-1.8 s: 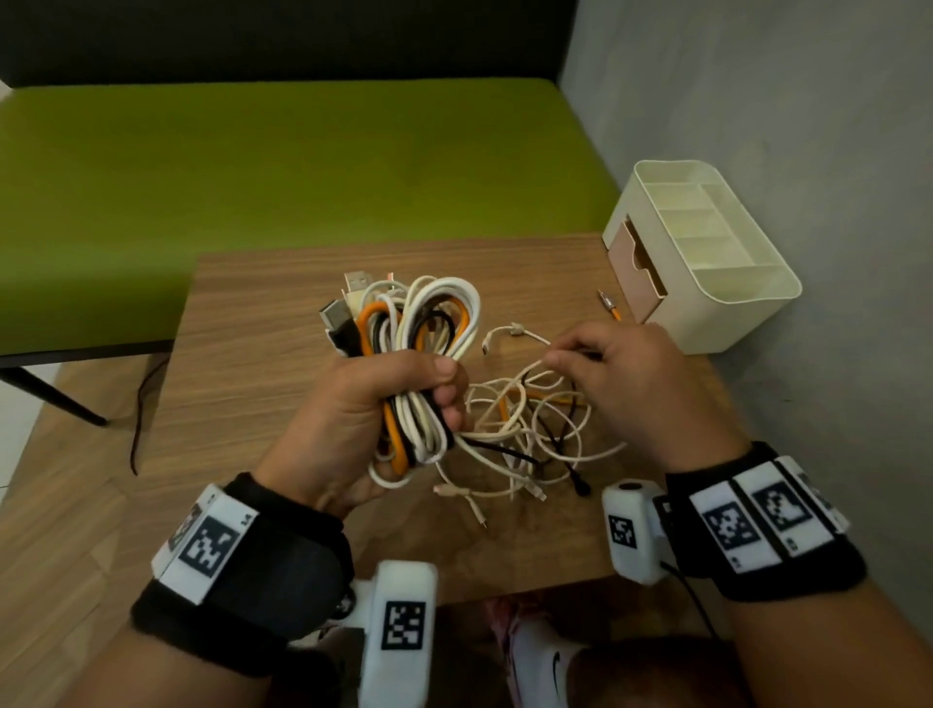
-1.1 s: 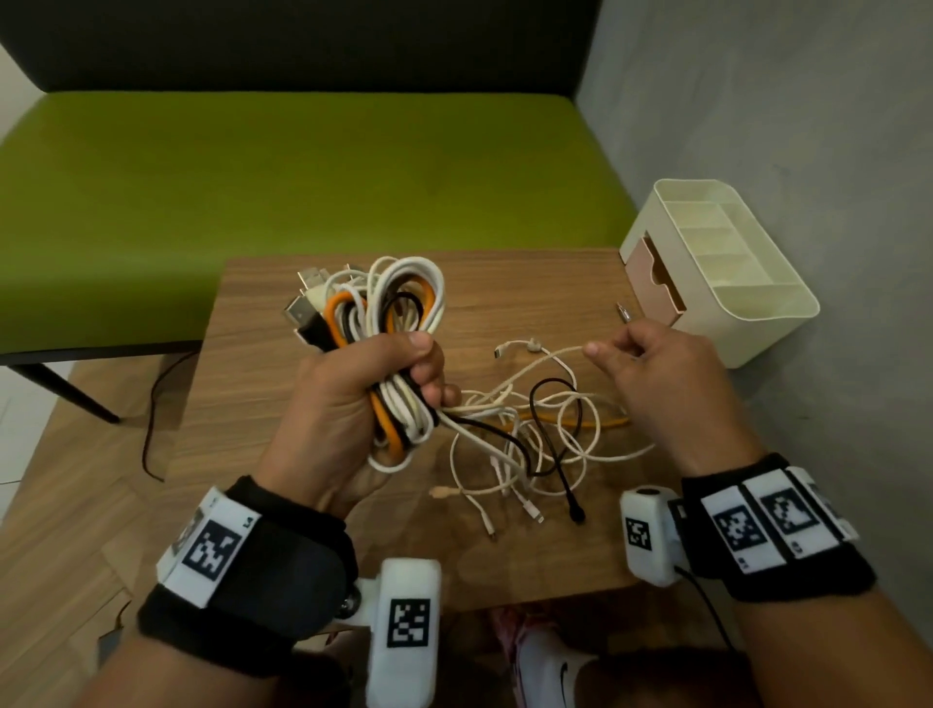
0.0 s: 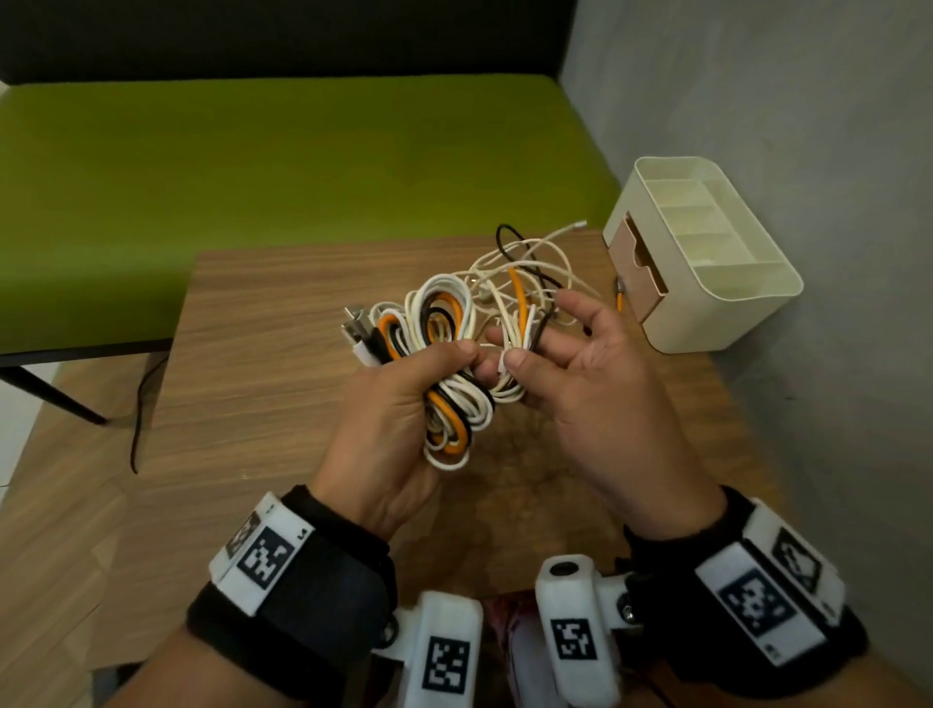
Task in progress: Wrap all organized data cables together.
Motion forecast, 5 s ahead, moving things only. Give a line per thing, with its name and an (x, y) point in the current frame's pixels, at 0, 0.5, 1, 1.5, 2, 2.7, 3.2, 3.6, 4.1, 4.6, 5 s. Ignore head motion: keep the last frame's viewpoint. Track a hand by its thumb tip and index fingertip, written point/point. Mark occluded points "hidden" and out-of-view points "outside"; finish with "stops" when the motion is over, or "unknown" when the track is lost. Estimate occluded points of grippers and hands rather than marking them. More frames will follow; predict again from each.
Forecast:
bundle of white, orange and black data cables: (442, 358) (444, 359) (442, 367) (448, 388) (451, 379) (447, 385) (457, 392) (432, 378) (312, 313) (383, 347) (381, 335)
left hand: (479, 349)/(495, 349) (474, 356)/(486, 342) (483, 365)/(493, 337) (498, 414)/(503, 354) (503, 396)/(503, 339) (490, 405)/(499, 355) (509, 419)/(529, 370) (484, 406)/(495, 351) (381, 320)/(353, 320) (428, 357)/(418, 343) (428, 346)/(415, 335)
right hand: (502, 350)/(545, 291) (491, 350)/(504, 326) (496, 357)/(488, 332) (499, 365)/(482, 351) (494, 384)/(503, 347) (482, 380)/(514, 352) (507, 356)/(548, 326) (502, 389)/(513, 375) (490, 399)/(493, 395) (483, 378)/(519, 242) (499, 374)/(508, 380)

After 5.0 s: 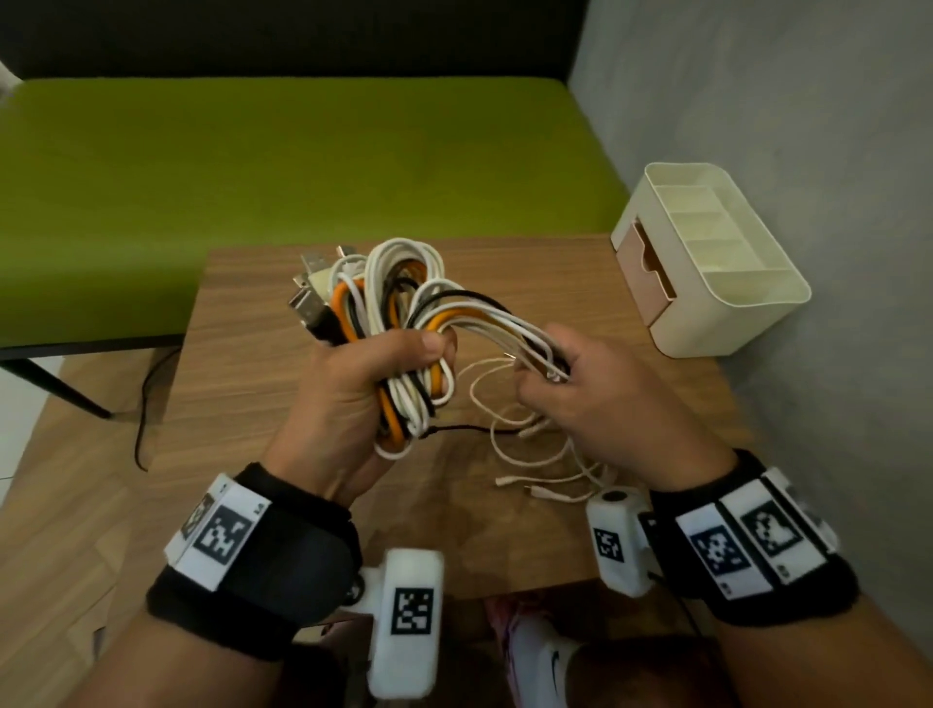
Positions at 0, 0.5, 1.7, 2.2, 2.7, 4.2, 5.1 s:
bundle of white, orange and black data cables: (398, 336) (324, 312) (410, 348) (460, 386) (435, 358) (467, 378) (342, 325)
left hand: (446, 348)/(433, 337) (384, 318)/(362, 309) (456, 350)/(461, 331) (497, 415)/(510, 365) (478, 379)/(482, 338) (513, 401)/(519, 350) (388, 325)/(401, 299)
right hand: (512, 376)/(521, 382) (544, 378)/(598, 335) (495, 348)/(502, 324) (511, 358)/(551, 363) (518, 346)/(501, 357) (494, 351)/(465, 350) (501, 373)/(500, 362)

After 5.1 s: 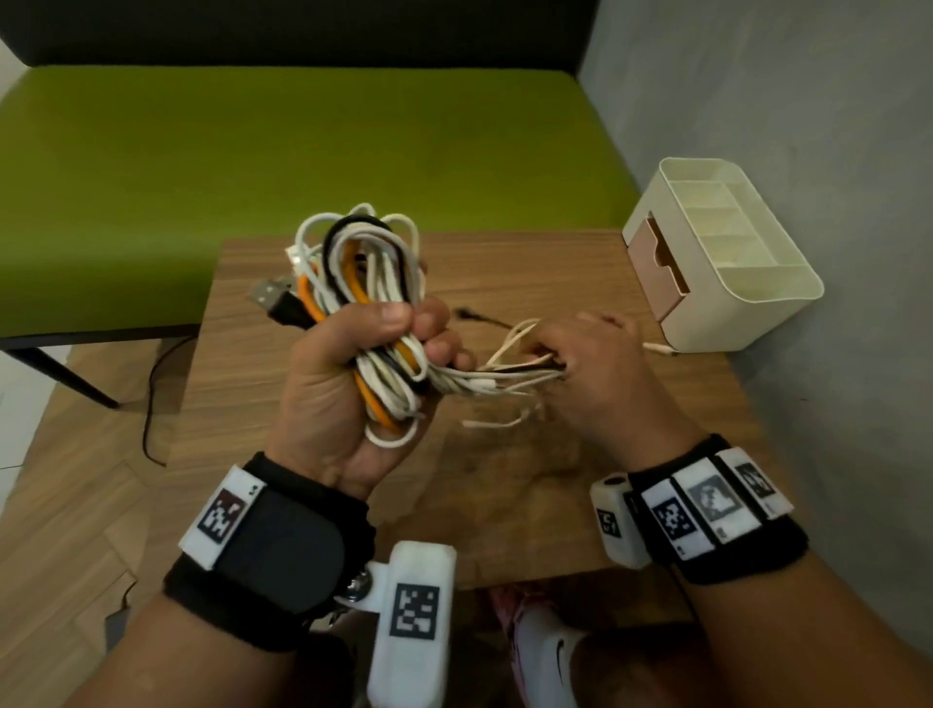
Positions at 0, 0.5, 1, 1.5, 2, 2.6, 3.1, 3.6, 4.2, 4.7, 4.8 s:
bundle of white, orange and black data cables: (367, 314) (356, 316) (420, 319) (461, 336) (460, 331) (470, 342) (498, 353) (488, 354) (495, 358) (494, 360) (498, 366)
left hand: (423, 313)/(431, 288) (399, 316)/(392, 317) (468, 318)/(474, 321) (505, 333)/(516, 330) (501, 331)/(512, 319) (511, 340)/(528, 342) (540, 360)/(539, 315) (530, 363)/(543, 330) (531, 371)/(541, 336) (548, 384)/(545, 330) (541, 386)/(548, 352)
right hand: (518, 364)/(518, 353) (527, 427)/(514, 346) (512, 339)/(511, 403) (543, 325)/(588, 297) (552, 305)/(524, 283) (565, 311)/(560, 301) (551, 341)/(533, 337) (544, 352)/(516, 367) (594, 318)/(588, 228) (543, 349)/(535, 284) (539, 350)/(535, 287)

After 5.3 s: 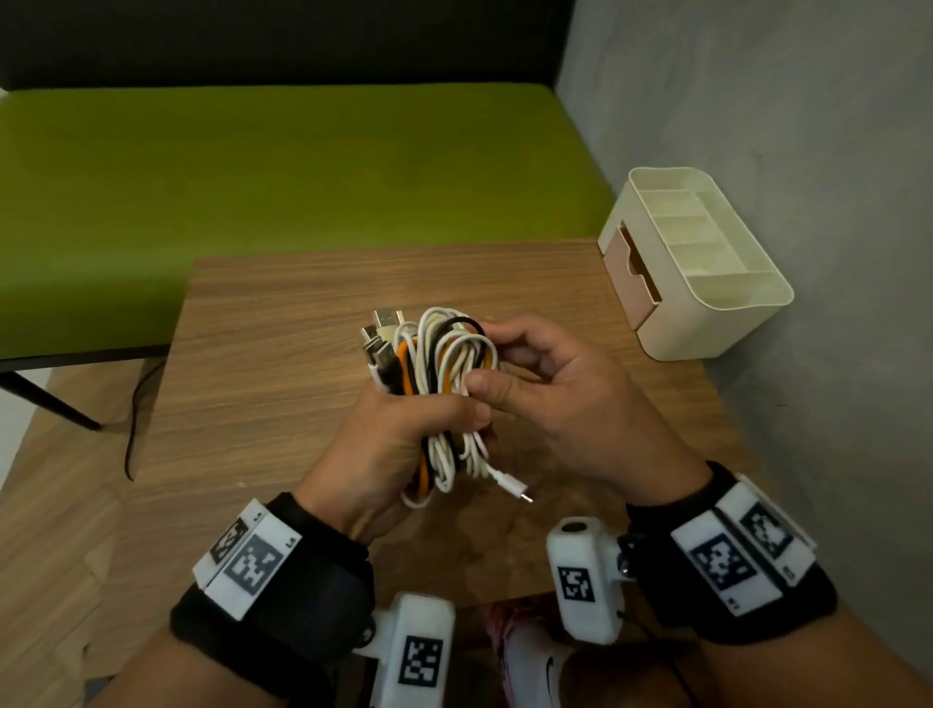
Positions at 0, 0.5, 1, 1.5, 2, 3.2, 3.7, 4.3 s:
bundle of white, orange and black data cables: (442, 397) (443, 400) (411, 378) (339, 337) (449, 396) (462, 387) (477, 384) (485, 391)
left hand: (490, 415)/(500, 366) (492, 440)/(504, 398) (449, 413)/(451, 388) (380, 361)/(376, 348) (482, 433)/(491, 415) (500, 423)/(506, 355) (512, 412)/(513, 344) (541, 427)/(543, 379)
right hand: (468, 374)/(463, 326) (495, 400)/(480, 380) (509, 351)/(505, 384) (590, 332)/(579, 319) (534, 346)/(524, 284) (542, 303)/(515, 302) (525, 320)/(500, 304) (558, 294)/(496, 296)

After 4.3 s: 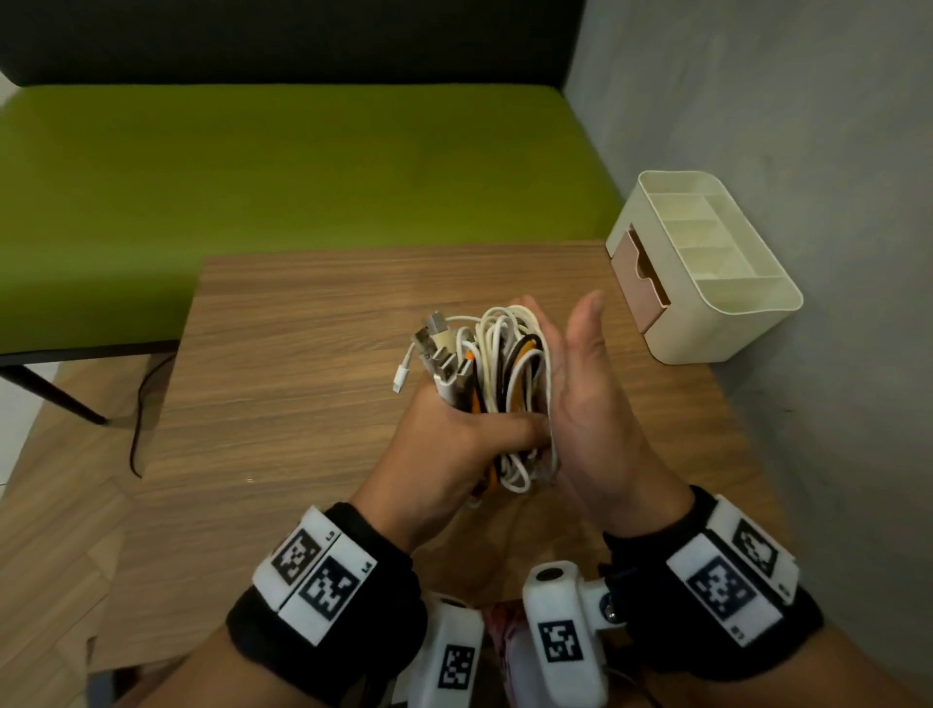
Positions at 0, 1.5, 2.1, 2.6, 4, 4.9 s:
bundle of white, orange and black data cables: (496, 391) (459, 376) (467, 379) (466, 376) (467, 378) (401, 345)
left hand: (552, 428)/(554, 380) (504, 386)/(509, 344) (514, 400)/(509, 337) (521, 390)/(518, 326) (513, 378)/(525, 349) (442, 340)/(437, 326)
right hand: (572, 295)/(506, 297) (534, 355)/(531, 340) (521, 374)/(530, 355) (516, 380)/(522, 372) (512, 372)/(520, 336) (492, 409)/(480, 410)

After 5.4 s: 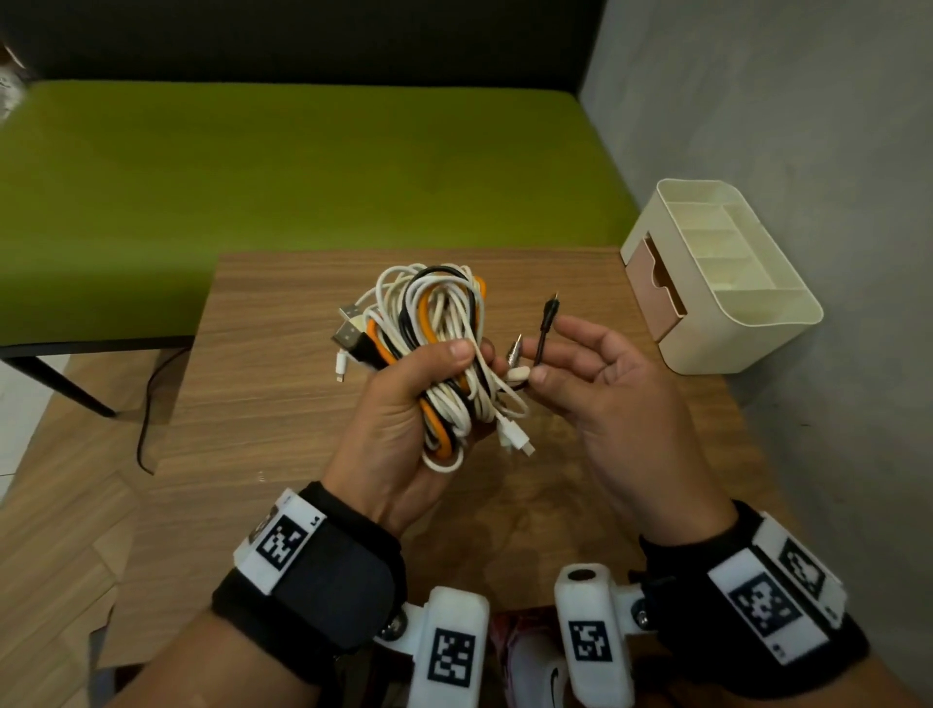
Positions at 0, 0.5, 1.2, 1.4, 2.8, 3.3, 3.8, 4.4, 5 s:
bundle of white, orange and black data cables: (434, 358) (461, 368) (471, 369) (471, 370) (437, 356) (505, 409) (584, 472) (503, 392) (485, 384)
left hand: (471, 354)/(485, 350) (502, 363)/(512, 337) (511, 366)/(514, 333) (515, 363)/(513, 333) (477, 350)/(492, 339) (546, 441)/(562, 397) (607, 502)/(640, 465) (534, 393)/(557, 365) (517, 374)/(528, 342)
right hand: (529, 370)/(548, 317) (550, 348)/(513, 345) (541, 344)/(516, 335) (552, 348)/(519, 333) (542, 385)/(529, 375) (591, 356)/(573, 340) (574, 405)/(540, 379) (565, 363)/(564, 353) (545, 371)/(542, 347)

